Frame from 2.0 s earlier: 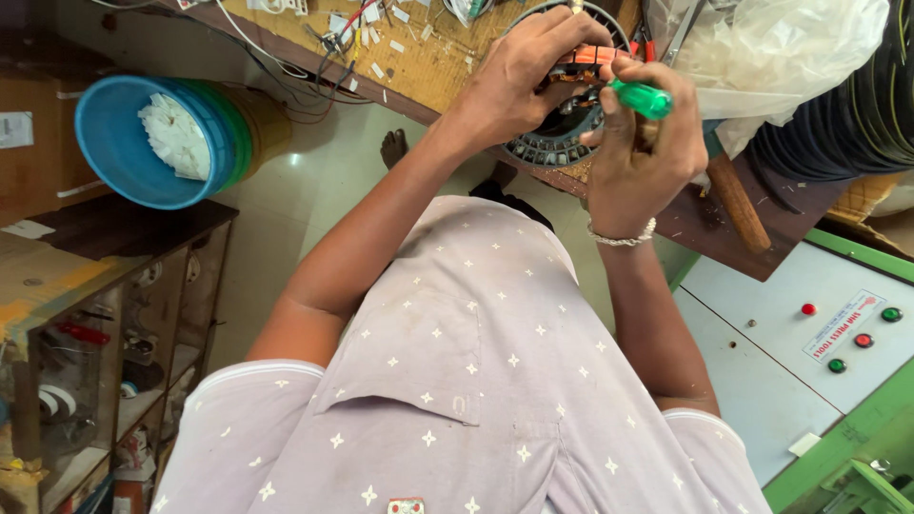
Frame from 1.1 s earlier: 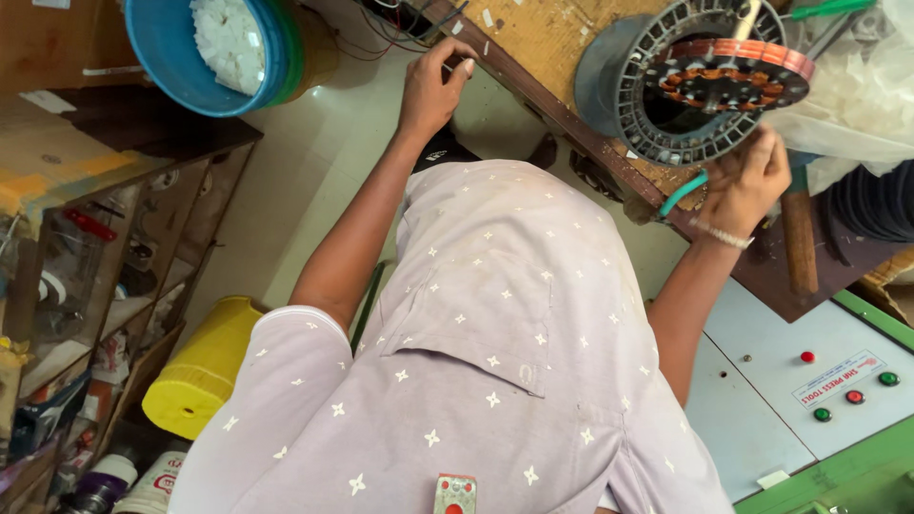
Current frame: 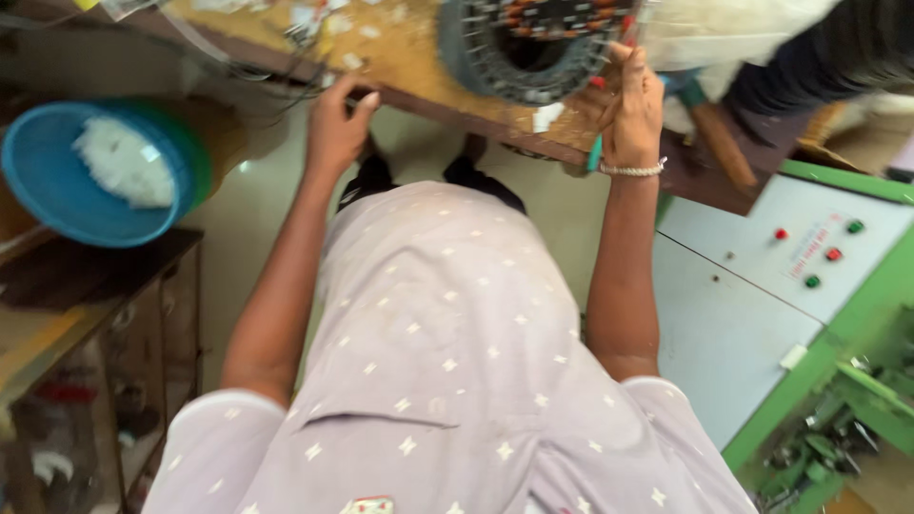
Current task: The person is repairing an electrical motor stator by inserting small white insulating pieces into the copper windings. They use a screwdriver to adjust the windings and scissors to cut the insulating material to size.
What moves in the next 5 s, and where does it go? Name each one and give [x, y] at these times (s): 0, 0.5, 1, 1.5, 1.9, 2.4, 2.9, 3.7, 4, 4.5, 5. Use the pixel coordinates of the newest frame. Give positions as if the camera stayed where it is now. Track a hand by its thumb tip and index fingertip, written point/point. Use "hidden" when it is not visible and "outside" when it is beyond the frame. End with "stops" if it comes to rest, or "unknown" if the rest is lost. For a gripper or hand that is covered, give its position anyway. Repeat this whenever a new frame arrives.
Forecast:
steel scissors: outside outside outside outside outside outside outside outside [673, 37] [668, 16] [708, 117]
wide white insulating piece: hidden hidden hidden hidden hidden [644, 70] [368, 74] [462, 59] stops
small white insulating piece: hidden hidden hidden hidden hidden hidden hidden [417, 80] [403, 77] [375, 59] [482, 50]
left hand: [376, 95]/[372, 86] [406, 122]/[404, 115] [407, 111]/[405, 117] [403, 107]/[415, 115] [389, 104]/[406, 109] [322, 120]/[355, 117] [311, 104]/[350, 108] [407, 102]/[412, 77] [388, 94]/[398, 86] [374, 59]/[369, 43] [466, 46]/[474, 38]

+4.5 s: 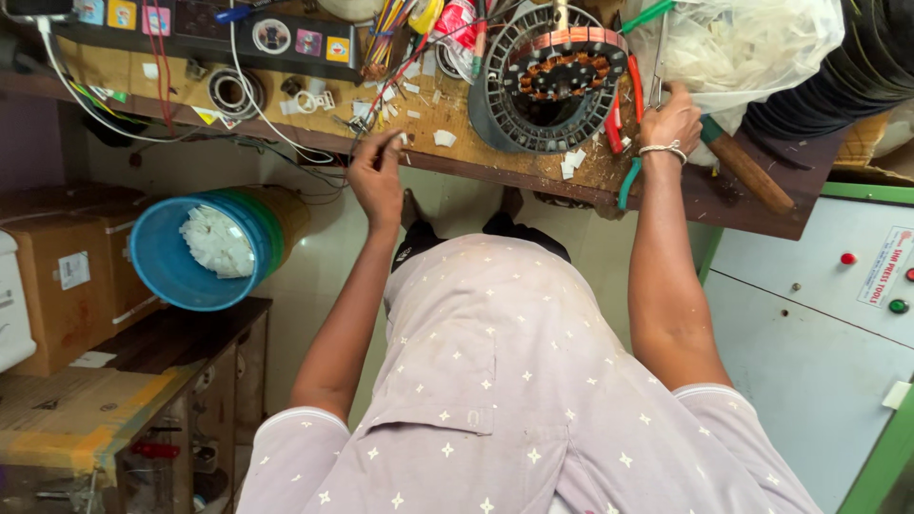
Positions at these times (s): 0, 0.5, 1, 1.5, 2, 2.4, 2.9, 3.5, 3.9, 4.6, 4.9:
steel scissors: [658, 64] [690, 151] [564, 188] [553, 183] [559, 171] [609, 154] [536, 181] [521, 180] [634, 114] [611, 115] [611, 115]
small white insulating piece: [403, 138] [487, 125] [547, 130] [543, 126] [531, 114] [532, 141] [525, 117] [513, 127] [472, 122] [510, 164] [511, 168]
left hand: [401, 139]/[396, 127] [473, 124]/[480, 116] [543, 122]/[546, 123] [533, 118]/[538, 119] [528, 105]/[531, 104] [522, 137]/[522, 133] [514, 113]/[519, 102] [502, 120]/[507, 112] [460, 129]/[461, 124] [494, 168]/[488, 172] [502, 173]/[504, 168]
right hand: [655, 111]/[672, 80] [633, 199]/[631, 184] [545, 279]/[525, 228] [537, 266]/[521, 227] [544, 254]/[538, 238] [557, 235]/[546, 199] [523, 271]/[510, 221] [517, 266]/[512, 238] [619, 166]/[647, 140] [521, 167]/[522, 144] [515, 166]/[519, 163]

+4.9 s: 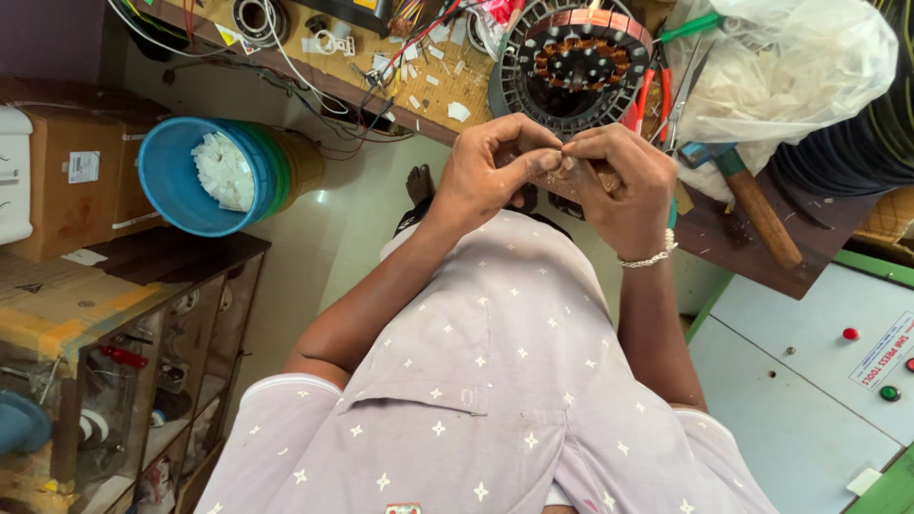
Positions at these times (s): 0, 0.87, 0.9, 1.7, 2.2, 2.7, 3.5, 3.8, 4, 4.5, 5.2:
copper-wound motor stator with shaft: [587, 54] [587, 54] [587, 54] [587, 54] [587, 54] [587, 54] [587, 54] [587, 54] [612, 77] [616, 71] [604, 68]
small white insulating piece: [561, 154] [579, 135] [576, 138] [567, 169] [564, 163] [556, 172] [629, 144] [658, 133] [657, 86] [625, 84] [625, 73]
left hand: [552, 157]/[553, 154] [578, 153]/[572, 130] [579, 153]/[576, 129] [559, 166]/[561, 166] [559, 159]/[546, 157] [548, 178]/[540, 176] [574, 195]/[603, 177] [577, 141]/[590, 78] [604, 101]/[623, 28] [595, 88]/[625, 37] [596, 77]/[601, 54]
right hand: [566, 153]/[573, 150] [592, 131]/[589, 134] [593, 135]/[590, 137] [565, 173]/[580, 166] [571, 164]/[579, 154] [556, 176]/[568, 162] [602, 193]/[594, 188] [667, 128]/[689, 120] [667, 77]/[677, 80] [639, 89]/[636, 84] [631, 85]/[639, 66]

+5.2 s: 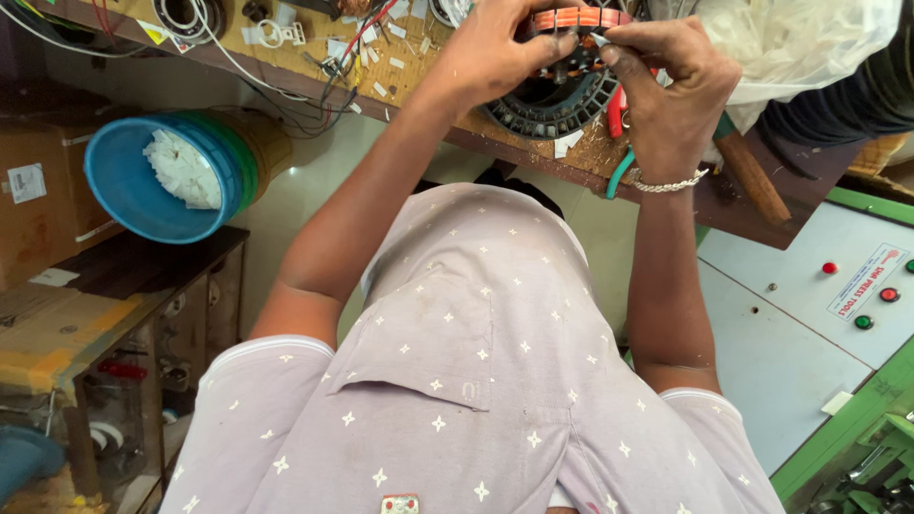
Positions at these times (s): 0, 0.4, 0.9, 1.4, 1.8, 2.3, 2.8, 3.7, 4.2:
copper-wound motor stator with shaft: [577, 36] [585, 28] [563, 12] [538, 35] [538, 45] [537, 75] [546, 63] [540, 42] [543, 40]
small white insulating piece: [600, 40] [589, 46] [577, 42] [566, 55] [558, 66] [548, 79] hidden hidden hidden
left hand: [569, 46]/[573, 19] [566, 59]/[563, 33] [568, 58]/[581, 15] [558, 70]/[575, 23] [551, 63]/[572, 12] [551, 85]/[526, 39] [550, 81]/[523, 44] [557, 91]/[542, 61] [562, 91]/[542, 62]
right hand: [606, 53]/[614, 32] [604, 54]/[610, 40] [595, 61]/[588, 47] [575, 68]/[564, 55] [566, 60]/[561, 52] [543, 84]/[564, 30] [541, 79]/[560, 39] [575, 91]/[577, 60] [561, 82]/[576, 61]

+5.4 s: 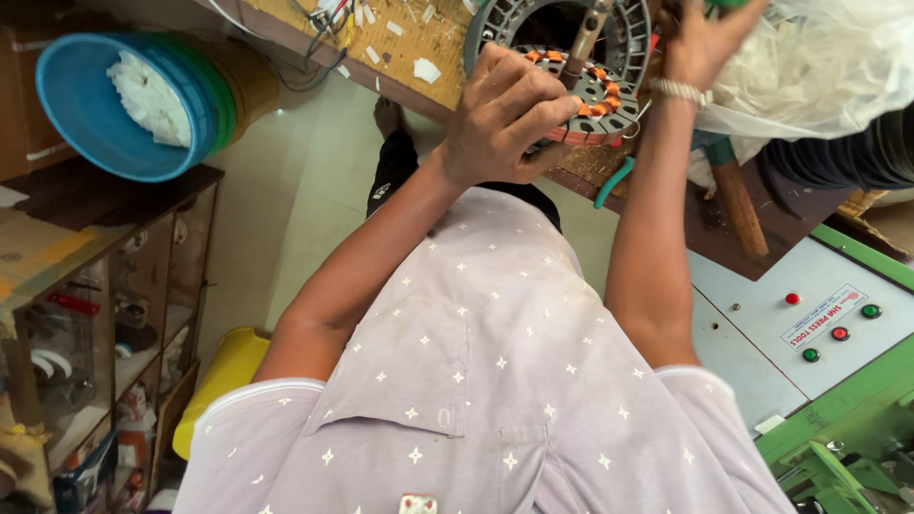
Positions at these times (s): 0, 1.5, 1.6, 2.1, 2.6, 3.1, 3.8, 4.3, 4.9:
green-handled screwdriver: [723, 4] [802, 167] [812, 173] [778, 182] [708, 136] [693, 129] [635, 147] [621, 140] [777, 135]
copper-wound motor stator with shaft: [574, 100] [577, 106] [581, 103] [575, 100] [563, 98] [556, 91] [549, 90] [547, 92] [555, 93]
left hand: [580, 142]/[575, 106] [585, 142]/[569, 111] [588, 142]/[571, 111] [582, 137]/[556, 102] [581, 136]/[553, 103] stops
right hand: outside [839, 183]/[826, 164] [843, 193]/[813, 174] [825, 203]/[790, 182] [718, 149]/[784, 126] [708, 143]/[793, 122] [639, 152]/[699, 160] [619, 142]/[678, 153] [822, 152]/[862, 128]

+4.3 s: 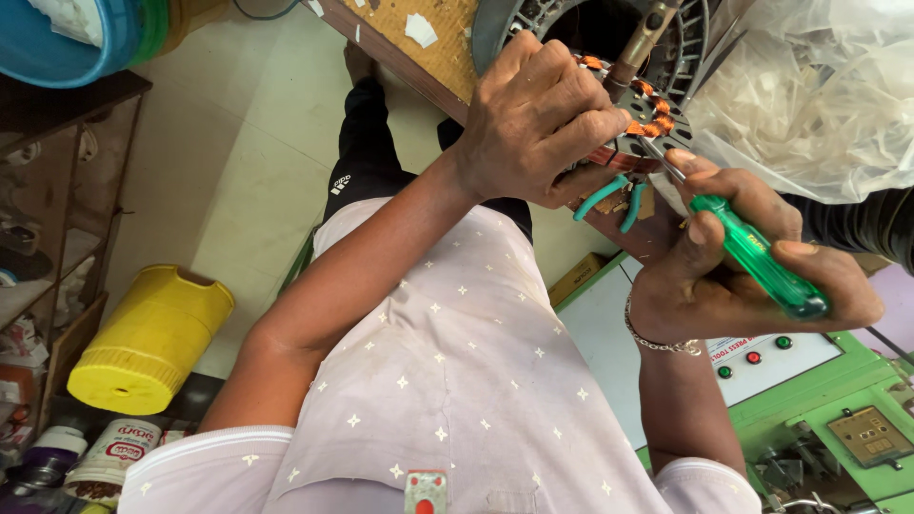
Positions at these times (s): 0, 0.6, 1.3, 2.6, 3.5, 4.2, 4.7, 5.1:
green-handled screwdriver: [731, 228] [858, 231] [739, 239] [813, 243] [748, 240] [730, 205] [834, 253] [780, 181]
copper-wound motor stator with shaft: [617, 114] [629, 120] [629, 116] [635, 127] [634, 120] [629, 118] [644, 124] [657, 101]
left hand: [629, 171]/[618, 118] [632, 182]/[622, 125] [633, 172]/[621, 122] [637, 160]/[628, 128] [637, 177]/[628, 124] [634, 185]/[624, 121] [635, 151]/[668, 98] [643, 104]/[677, 66]
right hand: [713, 219]/[776, 247] [901, 262]/outside [724, 206]/[803, 250] [856, 263]/[845, 230] [703, 220]/[775, 217] [683, 172]/[739, 158] [814, 227]/[851, 202] [756, 157]/[804, 137]

